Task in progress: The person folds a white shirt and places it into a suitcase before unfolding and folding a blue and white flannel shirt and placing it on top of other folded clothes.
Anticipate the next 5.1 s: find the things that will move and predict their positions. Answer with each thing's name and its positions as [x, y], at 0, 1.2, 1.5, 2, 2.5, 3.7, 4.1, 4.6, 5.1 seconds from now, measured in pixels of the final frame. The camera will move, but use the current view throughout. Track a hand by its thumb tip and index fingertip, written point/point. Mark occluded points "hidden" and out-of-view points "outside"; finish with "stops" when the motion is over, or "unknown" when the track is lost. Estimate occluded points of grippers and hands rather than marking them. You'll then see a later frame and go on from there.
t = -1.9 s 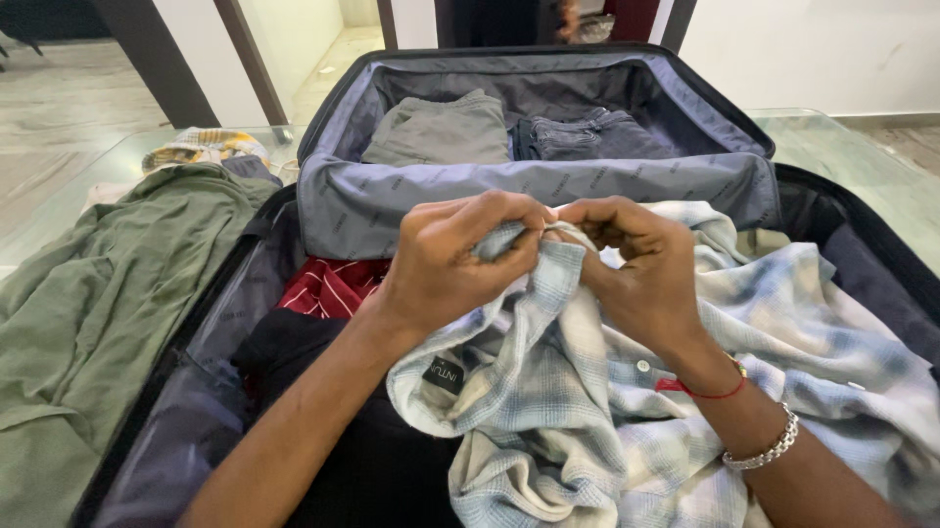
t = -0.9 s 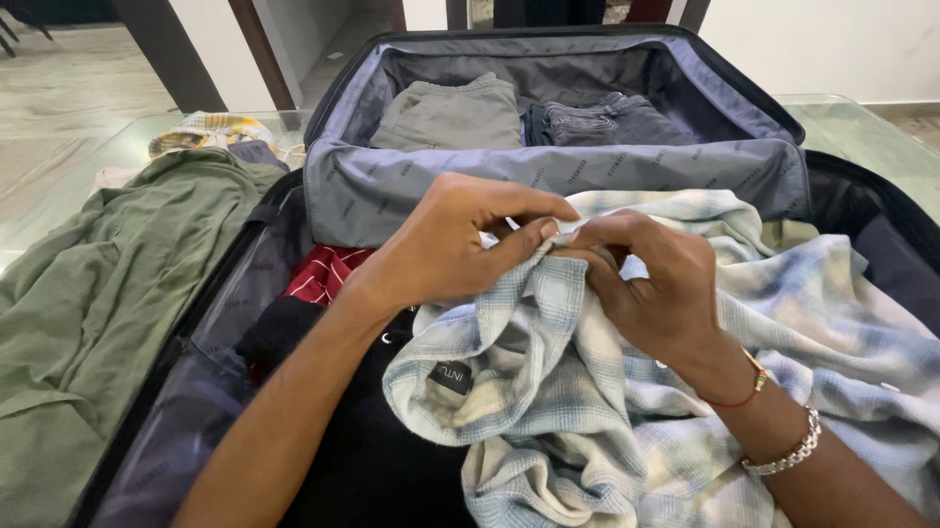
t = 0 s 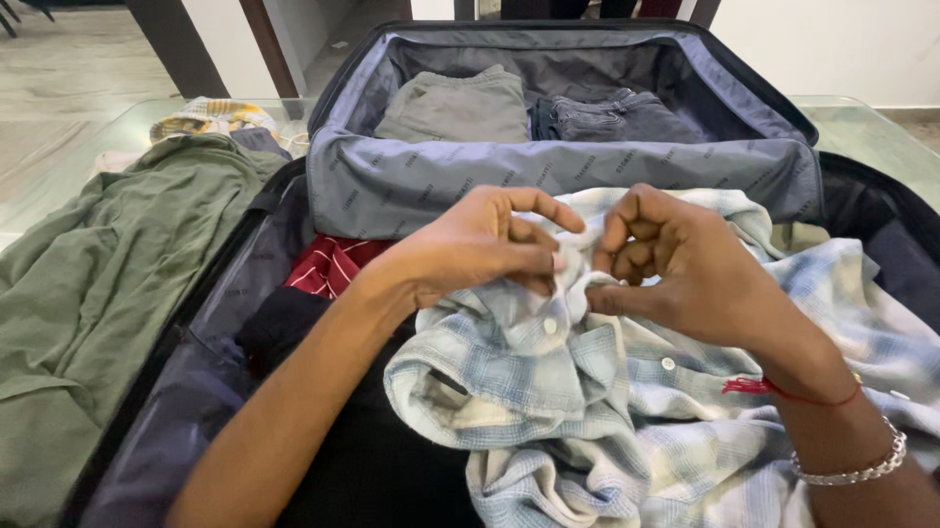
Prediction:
left hand: [555, 265]/[575, 238] [570, 268]/[587, 224] [437, 385]/[565, 306] [555, 266]/[571, 225] [574, 275]/[600, 201] [578, 299]/[601, 243] [576, 262]/[579, 242] [589, 263]/[564, 261] [590, 277]/[602, 215]
right hand: [594, 299]/[611, 268] [636, 303]/[601, 253] [627, 303]/[627, 288] [622, 284]/[619, 257] [613, 269]/[609, 238] [602, 296]/[593, 205] [606, 265]/[611, 234] [612, 242]/[624, 240] [612, 233]/[629, 225]

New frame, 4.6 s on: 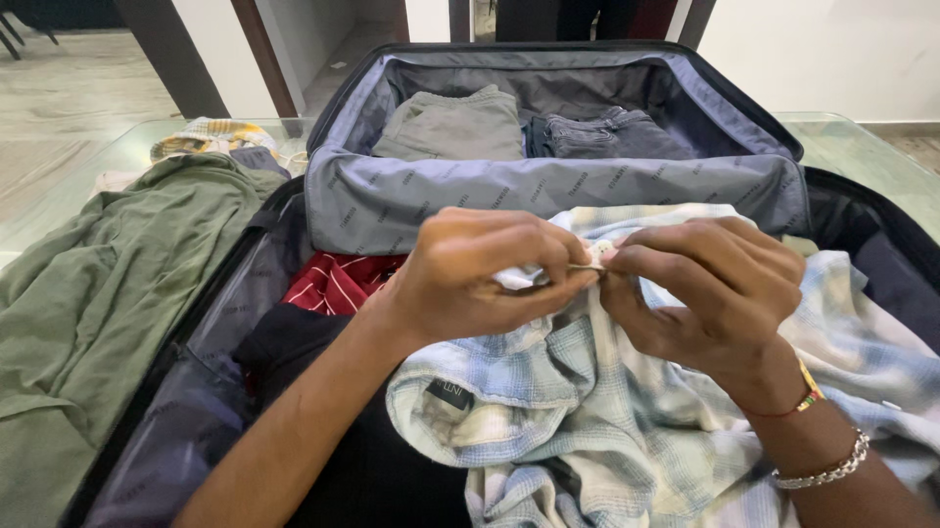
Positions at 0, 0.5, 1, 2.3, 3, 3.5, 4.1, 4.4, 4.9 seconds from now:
left hand: [586, 281]/[561, 279] [586, 295]/[597, 235] [544, 229]/[576, 190] [537, 361]/[480, 349] [508, 369]/[490, 340] [548, 237]/[554, 249] [592, 253]/[604, 223] [588, 267]/[588, 239] [598, 302]/[603, 263]
right hand: [608, 260]/[619, 259] [608, 252]/[623, 245] [608, 307]/[582, 246] [602, 383]/[584, 347] [586, 345]/[560, 307] [588, 308]/[578, 275] [624, 246]/[632, 234] [630, 245]/[608, 252] [616, 291]/[613, 248]

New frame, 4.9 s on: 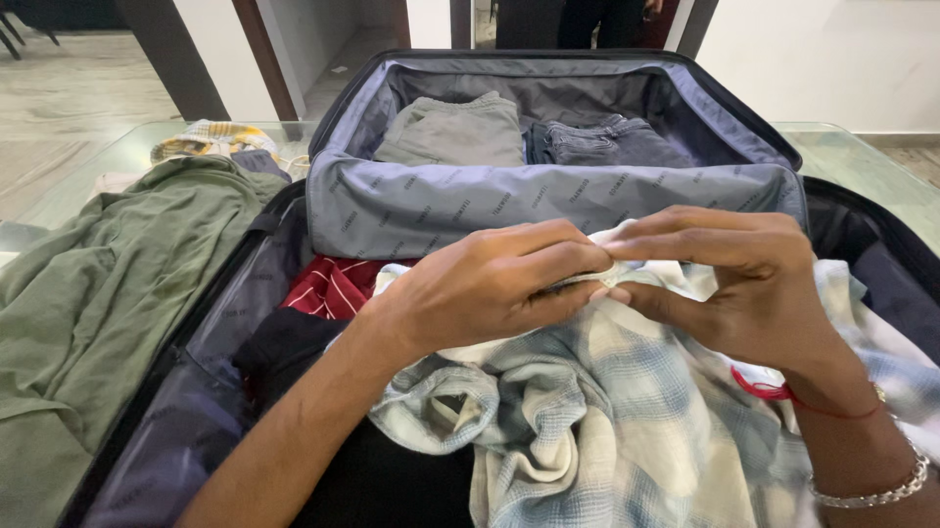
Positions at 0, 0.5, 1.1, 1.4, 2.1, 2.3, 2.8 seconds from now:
blue and white flannel shirt: [636, 396] [639, 397] [631, 397] [637, 399] [647, 399] [639, 404] [631, 420]
left hand: [597, 305]/[602, 266] [596, 295]/[592, 273] [603, 306]/[577, 291] [591, 270]/[595, 251] [585, 266]/[556, 271] [575, 251]/[532, 282] [594, 336]/[562, 368]
right hand: [615, 294]/[612, 251] [612, 282]/[623, 258] [616, 276]/[623, 280] [607, 265]/[639, 253] [601, 263]/[613, 245] [617, 311]/[612, 267] [639, 374]/[591, 330]

